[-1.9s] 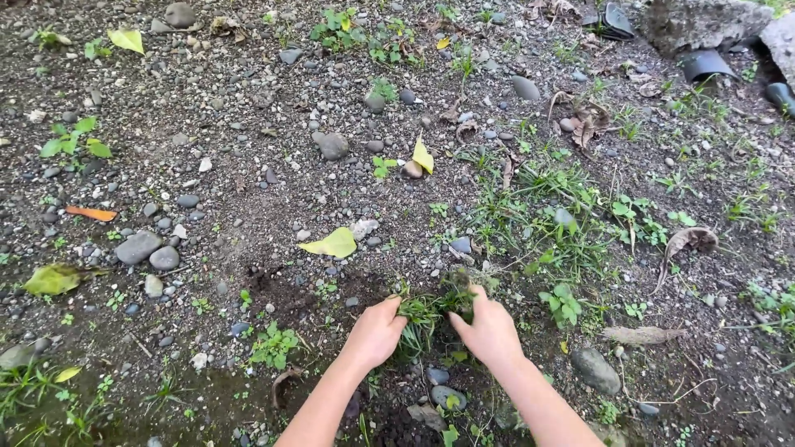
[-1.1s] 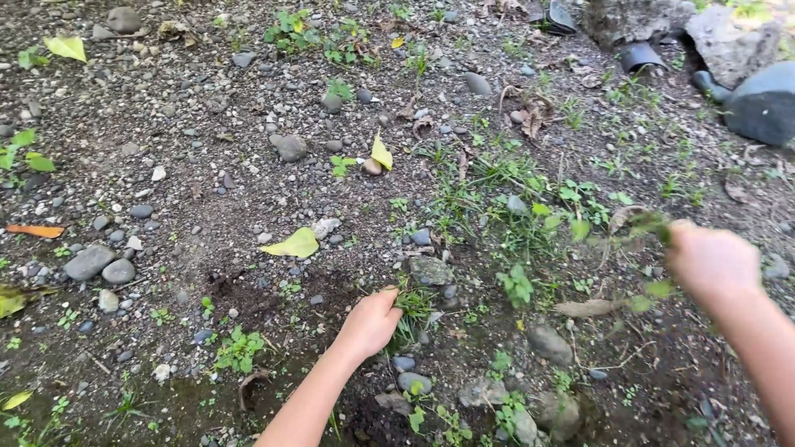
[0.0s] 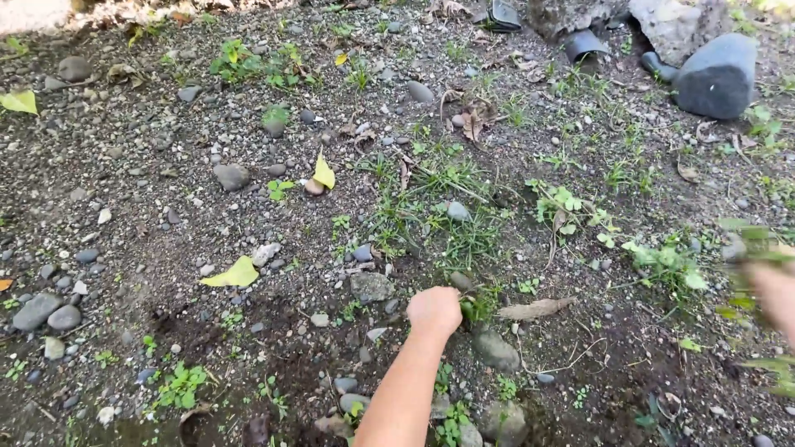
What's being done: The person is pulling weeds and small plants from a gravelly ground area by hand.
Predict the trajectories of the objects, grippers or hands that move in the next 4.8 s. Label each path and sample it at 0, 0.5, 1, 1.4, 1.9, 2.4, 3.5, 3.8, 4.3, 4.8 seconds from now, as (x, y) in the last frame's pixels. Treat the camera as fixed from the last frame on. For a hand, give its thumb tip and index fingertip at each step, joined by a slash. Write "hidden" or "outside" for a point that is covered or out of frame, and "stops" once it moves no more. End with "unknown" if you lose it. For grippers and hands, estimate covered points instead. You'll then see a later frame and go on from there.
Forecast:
short pale stick: (405, 175) (405, 175) (405, 175) (405, 175) (405, 175) (405, 175) (405, 175) (405, 175) (421, 201) (422, 143)
green grass tuft: (477, 307) (461, 316) (412, 347) (415, 310) (406, 287) (406, 281) stops
bunch of grass and weeds: (447, 223) (447, 223) (453, 229) (464, 228) (459, 269) (465, 246) (402, 237) (399, 227) (401, 231) (449, 172)
left hand: (447, 310)/(448, 319) (437, 329)/(443, 334) (397, 356)/(386, 359) (405, 318)/(398, 324) (396, 295)/(392, 290) (396, 288)/(391, 286) (384, 287)/(387, 274) stops
right hand: (695, 265)/(687, 275) (477, 264)/(457, 240) (456, 240)/(490, 248) (473, 244)/(487, 262) (476, 287)/(474, 281) (483, 246)/(478, 233) (427, 247)/(411, 239) (414, 221)/(391, 210) (420, 242)/(413, 235) (432, 185)/(436, 179)

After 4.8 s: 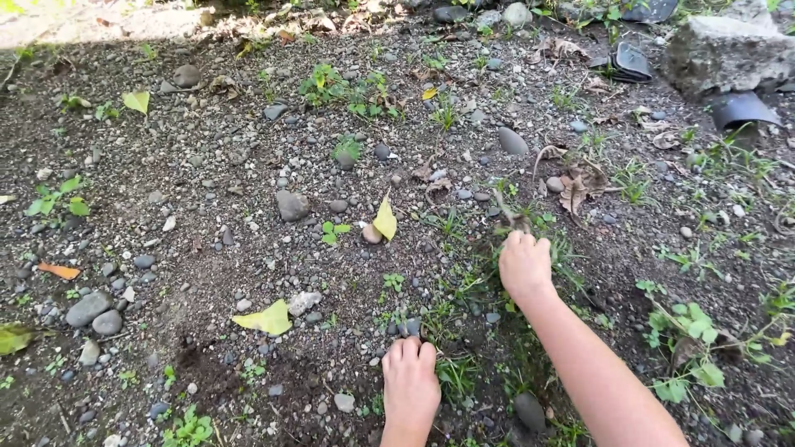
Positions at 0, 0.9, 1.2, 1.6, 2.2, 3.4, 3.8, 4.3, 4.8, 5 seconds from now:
short pale stick: (504, 207) (547, 226) (568, 244) stops
green grass tuft: (456, 375) (456, 375) (456, 375) (454, 374) outside hidden hidden hidden hidden hidden
bunch of grass and weeds: (534, 255) (528, 247) (527, 256) (521, 334) outside outside stops
left hand: (420, 367)/(427, 358) (418, 366)/(426, 357) (419, 367)/(426, 358) (417, 365)/(425, 355) outside/(702, 432) (676, 379)/(667, 355) (666, 380)/(659, 354) (643, 370)/(634, 346) (619, 373)/(609, 347) (626, 371)/(618, 347)
right hand: (507, 257)/(514, 249) (529, 261)/(535, 246) (542, 270)/(545, 278) (533, 347)/(550, 352) outside (640, 354)/(643, 375) (694, 328)/(728, 336) (625, 314)/(624, 314) (693, 286)/(687, 312) (748, 290)/(779, 297)

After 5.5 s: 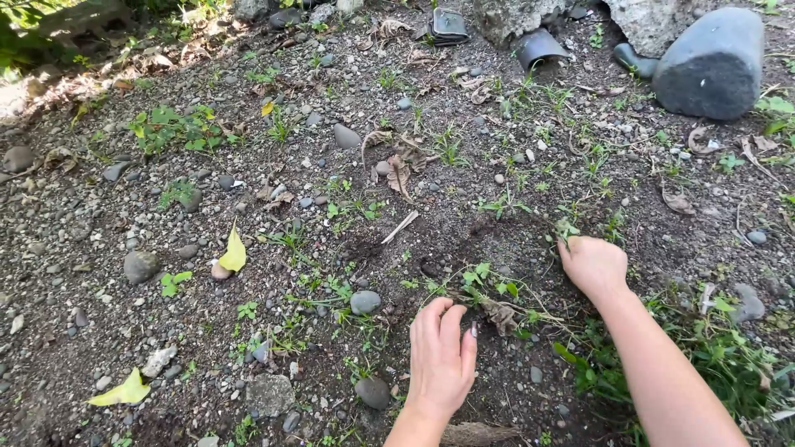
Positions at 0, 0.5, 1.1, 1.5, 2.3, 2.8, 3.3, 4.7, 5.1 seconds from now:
bunch of grass and weeds: (708, 354) (721, 418) outside stops
left hand: (468, 330)/(460, 310) (645, 387)/(617, 345) (537, 378)/(536, 358) (537, 378)/(532, 351) (561, 398)/(555, 368) (590, 400)/(584, 370) (579, 414)/(571, 381) (596, 423)/(591, 388) (574, 413)/(569, 379)
right hand: (558, 238)/(571, 272) (733, 433)/(718, 402) (566, 377)/(546, 345) (556, 353)/(568, 376) (646, 341)/(657, 378) (621, 428)/(614, 401) (621, 356)/(646, 339) (625, 326)/(656, 359) (650, 334)/(645, 367)

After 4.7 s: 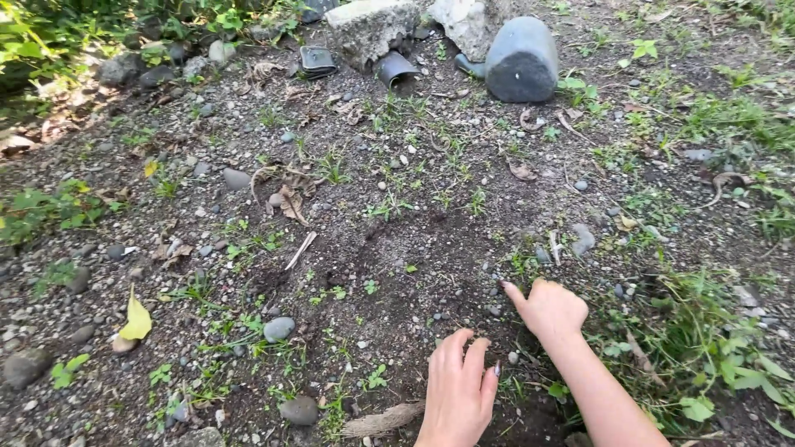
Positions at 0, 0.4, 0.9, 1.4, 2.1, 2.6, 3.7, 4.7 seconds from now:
pointed yellow leaf: (137, 318) (137, 318) (137, 318) (137, 318) (137, 318) (137, 318) (136, 322) (160, 277)
left hand: (490, 368)/(482, 340) (476, 366)/(467, 339) (460, 356)/(452, 332) (475, 352)/(467, 327) (429, 320)/(415, 299) (258, 385)/(265, 378) (97, 336)/(117, 342) (69, 312)/(89, 315)
right hand: (509, 282)/(541, 302) (537, 283)/(541, 312) (640, 320)/(651, 349) (546, 277)/(541, 288) (567, 258)/(563, 270) (544, 265)/(571, 244) (220, 316)/(213, 308) (255, 313)/(264, 317)

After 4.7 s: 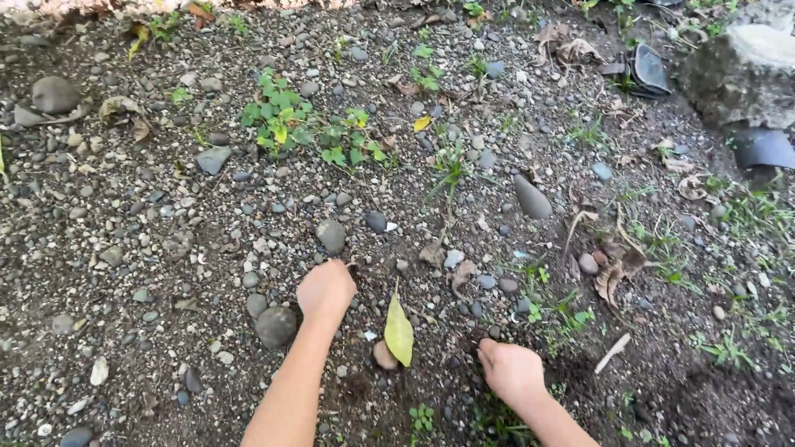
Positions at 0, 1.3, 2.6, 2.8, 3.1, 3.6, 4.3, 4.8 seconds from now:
crumpled brown dry leaf: (617, 264) (617, 264) (617, 264) (617, 264) (635, 283) (586, 284) (602, 317) (641, 328)
left hand: (335, 284)/(346, 292) (536, 280)/(511, 272) (522, 324)/(523, 332) (520, 313)/(513, 312) (571, 324)/(582, 323) (668, 290)/(656, 263) (670, 331)/(654, 335) (735, 369)/(718, 362)
right hand: (482, 352)/(495, 366) (552, 315)/(568, 325) (549, 310)/(568, 315) (575, 320)/(583, 332) (695, 378)/(715, 392) (716, 368)/(730, 380) (723, 314)/(723, 322) outside

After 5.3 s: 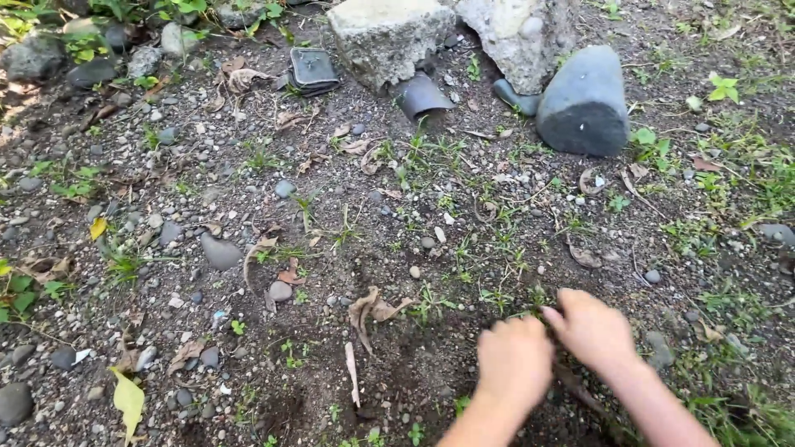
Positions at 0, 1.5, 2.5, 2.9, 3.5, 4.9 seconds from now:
left hand: (553, 346)/(534, 344) (459, 275)/(440, 257) (477, 251)/(447, 250) (473, 293)/(480, 300) (449, 290)/(467, 299) (312, 266)/(293, 258)
right hand: (545, 311)/(570, 312) (522, 249)/(522, 268) (484, 219)/(511, 219) (515, 249)/(520, 262) (525, 274)/(529, 274) (383, 266)/(390, 261)

